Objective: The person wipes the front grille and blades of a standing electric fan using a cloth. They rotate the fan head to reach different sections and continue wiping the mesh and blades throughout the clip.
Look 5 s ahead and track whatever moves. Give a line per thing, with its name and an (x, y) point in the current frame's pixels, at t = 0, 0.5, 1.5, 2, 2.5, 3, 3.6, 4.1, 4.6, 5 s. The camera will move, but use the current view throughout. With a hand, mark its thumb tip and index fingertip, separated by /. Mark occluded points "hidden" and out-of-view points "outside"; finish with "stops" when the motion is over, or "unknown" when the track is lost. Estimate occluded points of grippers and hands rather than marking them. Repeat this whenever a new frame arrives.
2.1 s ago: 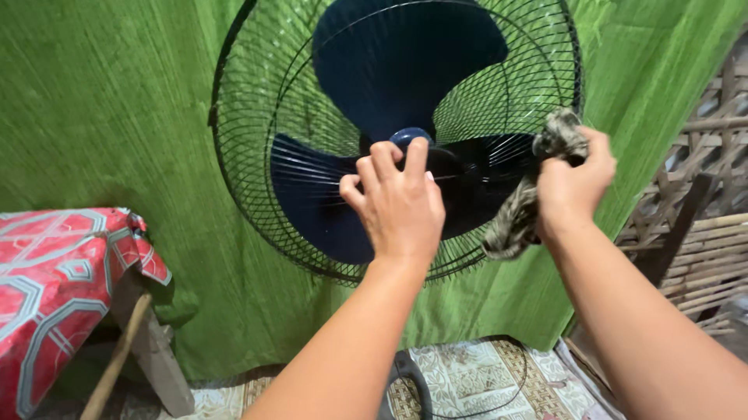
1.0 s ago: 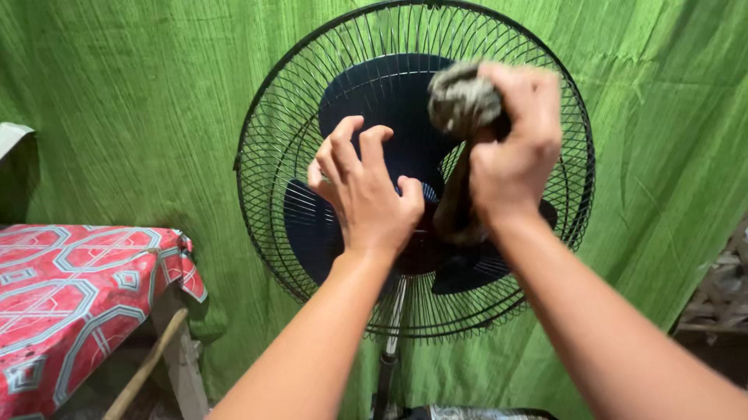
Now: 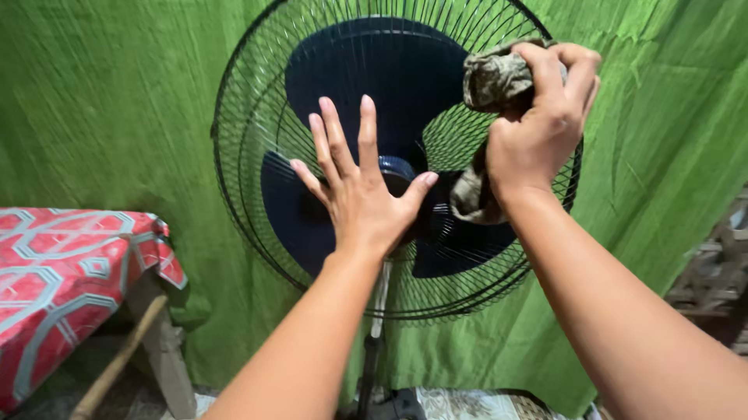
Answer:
gray patterned cloth: (493, 99) (431, 182) (488, 177) (548, 183) (463, 202) (552, 199) (469, 226) (518, 215) (463, 233) (508, 207)
black standing fan with blue blades: (386, 201) (394, 193) (403, 192) (404, 195) (399, 197) (401, 196) (401, 198) (401, 198) (410, 197) (411, 200)
left hand: (436, 180)/(363, 98) (430, 179)/(373, 106) (445, 183)/(379, 113) (438, 180)/(374, 116) (439, 193)/(370, 118) (442, 191)/(371, 134) (439, 198)/(391, 164) (437, 201)/(388, 173) (433, 202)/(392, 169) (430, 208)/(393, 172)
right hand: (521, 111)/(519, 65) (454, 198)/(441, 163) (488, 205)/(509, 166) (564, 199)/(574, 161) (478, 229)/(485, 190) (560, 218)/(574, 184) (488, 248)/(484, 213) (529, 239)/(537, 215) (482, 248)/(484, 217) (513, 225)/(524, 199)

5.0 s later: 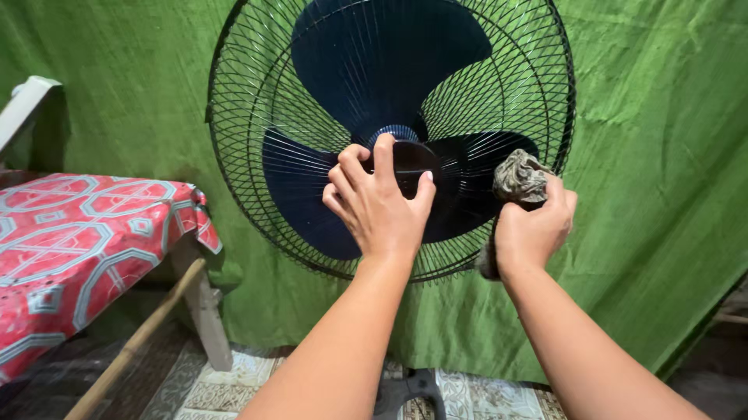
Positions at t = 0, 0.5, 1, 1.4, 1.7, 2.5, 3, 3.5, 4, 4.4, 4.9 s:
gray patterned cloth: (518, 184) (479, 193) (479, 204) (400, 202) (371, 150) (374, 188) (342, 106) (379, 167) (333, 118) (358, 155) (300, 89)
black standing fan with blue blades: (406, 170) (407, 170) (412, 179) (409, 184) (419, 187) (397, 172) (392, 179) stops
left hand: (426, 180)/(387, 141) (405, 182)/(389, 139) (423, 226)/(407, 155) (383, 203)/(363, 157) (371, 165)/(328, 95) (355, 202)/(341, 143) (336, 118)/(295, 63) (368, 195)/(363, 141) (342, 144)/(308, 85) (350, 186)/(353, 143) (300, 115)/(270, 52)
right hand: (521, 204)/(535, 177) (486, 217)/(499, 180) (486, 197)/(505, 180) (440, 188)/(451, 166) (462, 175)/(539, 112) (419, 138)/(503, 27) (437, 105)/(524, 33) (438, 108)/(517, 43) (441, 111)/(518, 51) stops

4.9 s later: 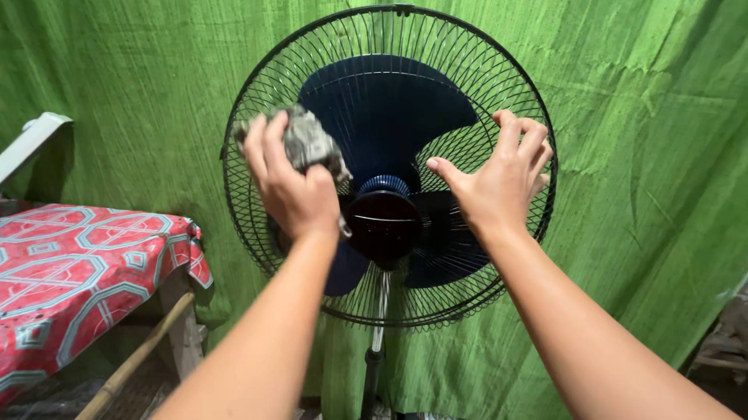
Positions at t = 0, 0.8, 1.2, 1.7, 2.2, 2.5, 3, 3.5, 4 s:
gray patterned cloth: (306, 146) (351, 213) (329, 184) (333, 205) (297, 166) (357, 232) (327, 162) (348, 233) (339, 190)
black standing fan with blue blades: (383, 222) (384, 225) (376, 228) (369, 223) (369, 220) (377, 213) (387, 219) (380, 221) (363, 221)
left hand: (304, 167)/(282, 115) (333, 232)/(337, 178) (317, 212)/(322, 190) (327, 212)/(312, 189) (296, 189)/(289, 165) (350, 257)/(350, 234) (317, 168)/(309, 149) (333, 248)/(335, 230) (324, 211)/(326, 194)
right hand: (430, 168)/(498, 119) (433, 168)/(494, 121) (423, 182)/(427, 139) (363, 226)/(418, 149) (367, 223)/(417, 155) (379, 223)/(420, 160) (393, 228)/(420, 193) (381, 226)/(409, 199) (364, 235)/(383, 203)

